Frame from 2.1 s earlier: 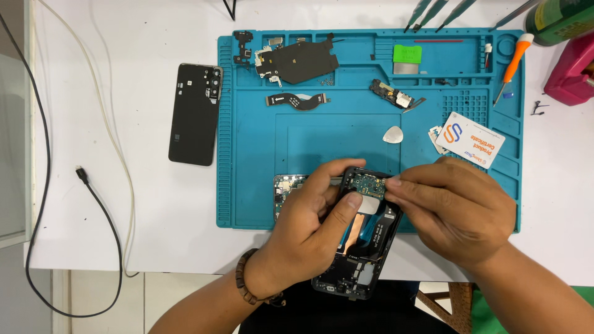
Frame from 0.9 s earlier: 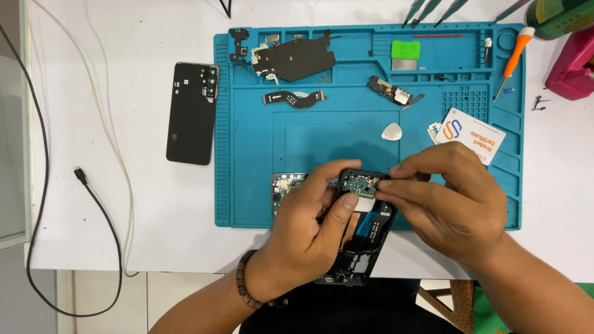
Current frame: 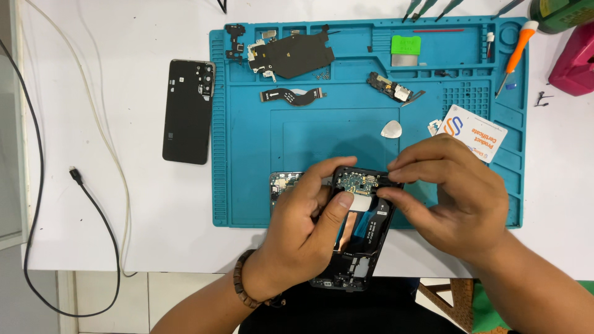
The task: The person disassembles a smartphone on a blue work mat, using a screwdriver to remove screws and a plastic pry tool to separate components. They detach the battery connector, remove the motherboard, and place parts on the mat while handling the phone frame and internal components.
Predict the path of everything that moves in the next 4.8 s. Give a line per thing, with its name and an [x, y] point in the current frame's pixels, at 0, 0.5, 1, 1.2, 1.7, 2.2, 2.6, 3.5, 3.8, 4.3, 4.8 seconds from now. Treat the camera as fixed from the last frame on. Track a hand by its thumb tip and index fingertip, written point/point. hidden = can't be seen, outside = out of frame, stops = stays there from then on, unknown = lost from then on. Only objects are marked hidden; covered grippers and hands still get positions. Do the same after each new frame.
left hand: [349, 196]/[356, 162] [353, 202]/[357, 162] [351, 202]/[358, 165] [350, 200]/[357, 167] [352, 199]/[358, 164] [352, 200]/[357, 163] [351, 199]/[358, 168] [351, 195]/[361, 173] [352, 193]/[363, 176] [354, 193]/[363, 176] [356, 195]/[360, 182]
right hand: [380, 190]/[397, 178] [384, 186]/[386, 182] [383, 187]/[385, 185] [378, 189]/[395, 181] [382, 188]/[393, 183] [384, 186]/[383, 183] [385, 185]/[385, 183] [383, 187]/[385, 185] [382, 185]/[385, 184] [371, 194]/[385, 183] [371, 193]/[390, 185]

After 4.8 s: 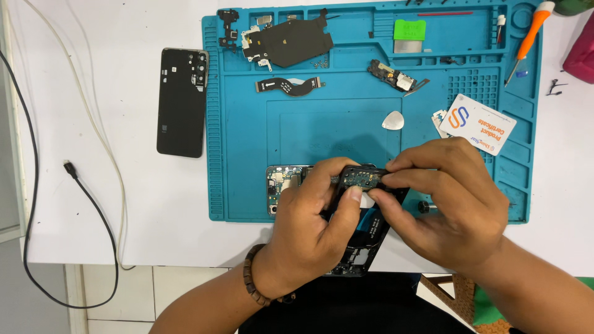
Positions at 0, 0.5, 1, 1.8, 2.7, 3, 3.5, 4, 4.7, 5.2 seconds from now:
small green circuit board: [364, 179] [365, 182] [372, 186] [372, 187] [375, 190] [376, 191] [375, 183] [371, 183] [373, 190] [374, 197]
left hand: [354, 190]/[358, 176] [358, 191]/[361, 174] [361, 194]/[364, 186] [351, 194]/[373, 177] [369, 199]/[373, 183] [369, 202]/[369, 187] [365, 193]/[372, 181] [361, 189]/[369, 182] [358, 186]/[372, 185] [356, 194]/[370, 192]
right hand: [370, 188]/[389, 179] [371, 188]/[389, 182] [383, 194]/[392, 157] [384, 193]/[383, 176] [386, 196]/[389, 179] [384, 201]/[387, 179] [394, 190]/[383, 173] [394, 191]/[382, 169] [385, 198]/[385, 180] [383, 207]/[386, 186]

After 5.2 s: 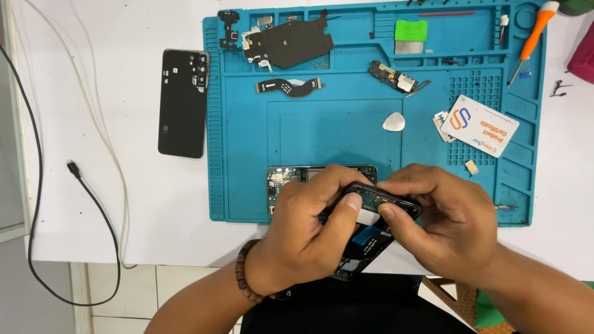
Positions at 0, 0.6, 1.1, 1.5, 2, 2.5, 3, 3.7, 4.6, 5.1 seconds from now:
black phone frame: [363, 233] [365, 234] [365, 234] [363, 232] [361, 229] [364, 229] [342, 210] [348, 225] [357, 236] [355, 248]
small green circuit board: [373, 199] [376, 208] [375, 205] [375, 200] [371, 193] [373, 193] [356, 189] hidden hidden hidden
SIM card tray: [471, 168] [471, 168] [471, 168] [471, 168] [471, 168] [471, 168] [474, 167] [477, 165] [457, 191] [387, 257]
left hand: [354, 196]/[369, 194] [358, 203]/[370, 202] [357, 203]/[372, 197] [362, 195]/[372, 194] [362, 197]/[372, 190] [359, 197]/[370, 187] [344, 188]/[348, 182] [327, 221]/[331, 201] [339, 234]/[344, 215] [348, 248]/[350, 231]
right hand: [382, 210]/[386, 188] [383, 217]/[390, 196] [383, 215]/[390, 195] [384, 211]/[386, 191] [383, 203]/[384, 188] [381, 204]/[386, 188] [445, 181]/[449, 158] [475, 171]/[484, 167] [466, 193]/[463, 195] [407, 271]/[386, 249]

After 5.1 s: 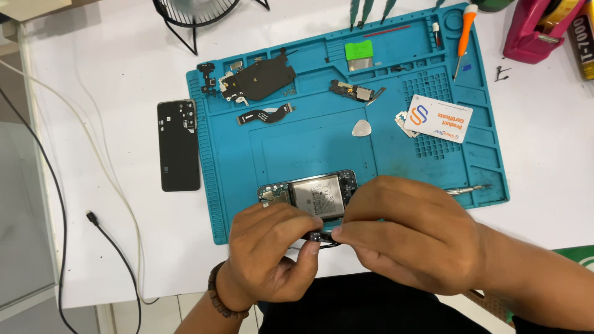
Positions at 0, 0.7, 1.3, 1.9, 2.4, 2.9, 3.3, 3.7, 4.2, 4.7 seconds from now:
SIM card tray: [329, 233] [332, 246] [324, 244] [324, 252] [322, 253] [337, 249] [323, 251] [318, 249] [329, 242] [325, 232]
left hand: [315, 239]/[319, 225] [311, 246]/[315, 229] [309, 245]/[315, 227] [302, 252]/[313, 231] [303, 250]/[313, 233] [299, 252]/[308, 234] [300, 250]/[311, 233] [300, 249]/[309, 229] [301, 246]/[307, 227] [300, 242]/[306, 228]
right hand: [357, 246]/[339, 231] [345, 250]/[355, 242] [342, 246]/[346, 242] [343, 260]/[344, 256] [343, 263]/[341, 256] [358, 255]/[361, 246] [343, 258]/[344, 252] [335, 257]/[335, 253] [344, 245]/[343, 224] [346, 237]/[341, 230]

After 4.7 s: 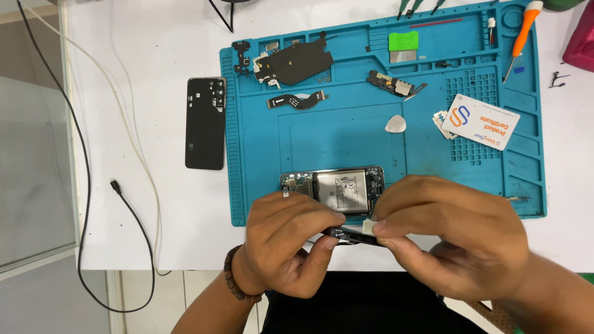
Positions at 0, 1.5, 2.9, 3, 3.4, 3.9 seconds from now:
black phone frame: [353, 237] [239, 179] [223, 175] [222, 175] [234, 174] [234, 174]
SIM card tray: [368, 227] [310, 161] [357, 152] [354, 152] [349, 154] [349, 157]
small SIM card: hidden [298, 166] hidden hidden [338, 157] [345, 159]
left hand: [333, 234]/[339, 220] [243, 162]/[250, 156] [294, 159]/[294, 173] [301, 161]/[296, 171] [339, 159]/[339, 159] [345, 163]/[345, 163]
right hand: [384, 235]/[378, 227] [316, 163]/[319, 165] [364, 147]/[350, 143] [363, 150]/[351, 142] [359, 154]/[353, 147] [356, 160]/[349, 153]

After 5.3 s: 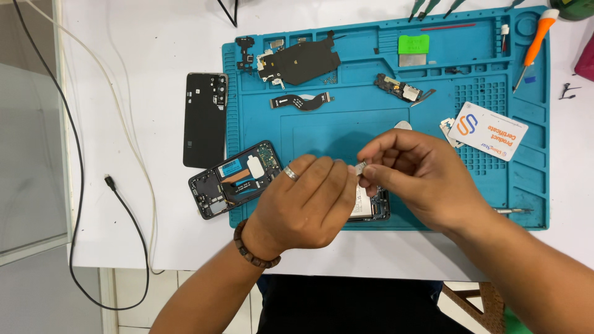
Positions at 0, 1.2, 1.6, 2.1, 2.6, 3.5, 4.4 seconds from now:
black phone frame: [236, 179] [249, 173] [322, 162] [358, 164] [347, 164] [348, 156] [352, 159]
SIM card tray: [360, 168] [367, 163] [387, 177] [384, 175] [381, 173] hidden hidden
left hand: [351, 177]/[352, 177] [270, 195]/[262, 139] [335, 181]/[318, 142] [374, 187]/[356, 164] [370, 183]/[361, 168] [368, 173]/[352, 147] [371, 176]/[348, 149]
right hand: [364, 170]/[360, 161] [368, 163]/[372, 156] [391, 182]/[405, 171] [386, 181]/[406, 174] [387, 174]/[402, 176] [369, 173]/[380, 156] [377, 174]/[367, 160]

